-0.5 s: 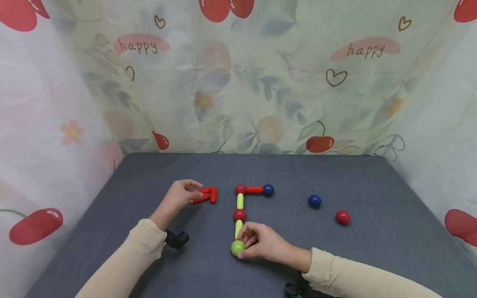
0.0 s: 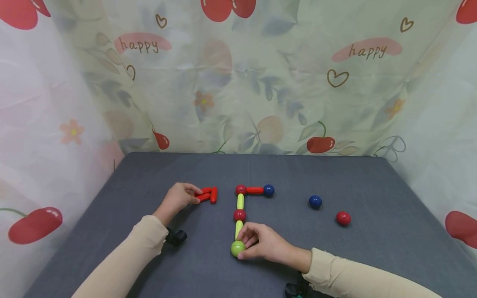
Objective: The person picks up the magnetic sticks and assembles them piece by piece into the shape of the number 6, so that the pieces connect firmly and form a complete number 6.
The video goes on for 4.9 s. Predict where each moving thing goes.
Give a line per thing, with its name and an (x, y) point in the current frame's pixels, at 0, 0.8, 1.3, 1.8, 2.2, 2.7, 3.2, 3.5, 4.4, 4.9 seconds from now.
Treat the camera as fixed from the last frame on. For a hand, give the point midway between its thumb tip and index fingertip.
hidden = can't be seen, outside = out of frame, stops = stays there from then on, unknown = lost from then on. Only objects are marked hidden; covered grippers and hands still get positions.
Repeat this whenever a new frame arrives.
red magnetic stick: (202, 198) (202, 197) (222, 189) (246, 194) (259, 204) (262, 213) stops
left hand: (203, 196) (202, 195) (221, 188) (245, 192) (257, 202) (258, 209) (258, 210) (259, 209) (250, 199) (244, 207)

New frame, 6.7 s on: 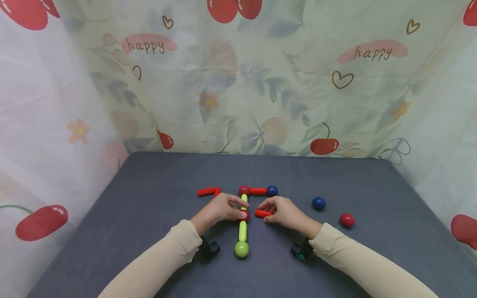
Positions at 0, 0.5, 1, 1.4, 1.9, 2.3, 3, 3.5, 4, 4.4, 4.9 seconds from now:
red magnetic stick: (206, 191) (206, 191) (206, 191) (206, 191) (206, 191) (206, 191) (206, 191) (206, 192) (206, 191) (217, 186) (262, 218)
left hand: (248, 209) (248, 208) (248, 208) (248, 208) (248, 209) (248, 209) (213, 179) (210, 189) (209, 190) (221, 185) (264, 216)

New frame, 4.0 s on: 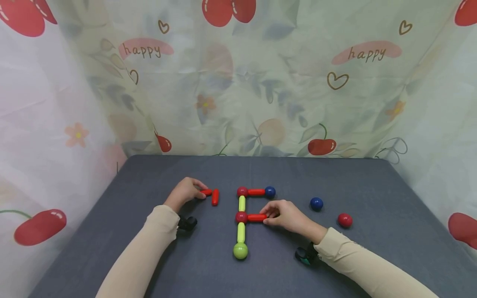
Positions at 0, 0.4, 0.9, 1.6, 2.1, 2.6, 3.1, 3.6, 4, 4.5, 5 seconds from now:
red magnetic stick: (204, 193) (215, 188) (260, 219) (271, 249) stops
left hand: (207, 192) (219, 187) (261, 217) (271, 248) (272, 250) (272, 249) (256, 208) (244, 209) stops

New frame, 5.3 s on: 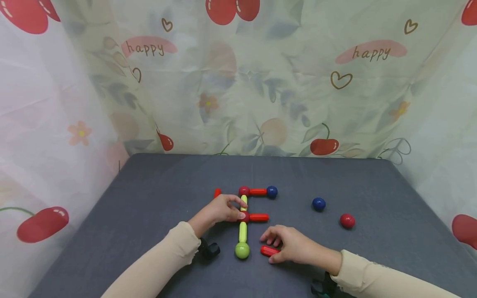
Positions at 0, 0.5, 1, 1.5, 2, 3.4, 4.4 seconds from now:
red magnetic stick: (271, 252) (270, 251) (260, 251) stops
right hand: (264, 247) (263, 249) (254, 249) (254, 249) (254, 249) (313, 200) (336, 213)

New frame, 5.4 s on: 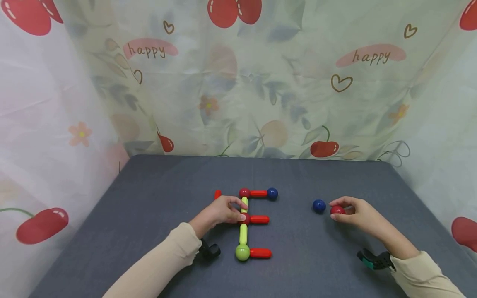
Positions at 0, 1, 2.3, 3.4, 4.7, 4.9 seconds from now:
red magnetic stick: (218, 195) (218, 195) (218, 195) (218, 195) (231, 196) (249, 199)
red magnetic ball: (338, 213) (294, 203) (275, 218) stops
left hand: (247, 211) (247, 210) (247, 211) (244, 204) (235, 192) (251, 196)
right hand: (326, 208) (289, 201) (271, 216) stops

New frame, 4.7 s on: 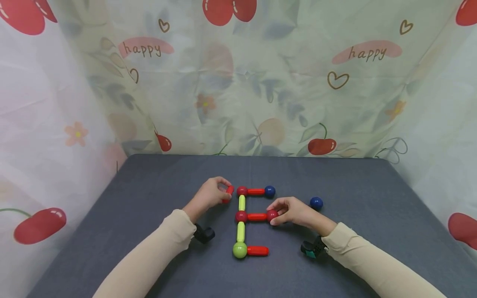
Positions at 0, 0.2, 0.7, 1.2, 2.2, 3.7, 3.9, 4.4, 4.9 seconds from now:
red magnetic stick: (228, 195) (246, 197) (268, 232) (266, 238) (266, 239) (266, 239) (266, 239) (265, 240) (273, 231)
left hand: (232, 191) (249, 194) (269, 228) (269, 236) (260, 207) (244, 210) stops
right hand: (268, 214) (268, 213) (269, 214) (268, 213) (268, 213) (263, 212) (260, 223) (261, 236) (269, 227)

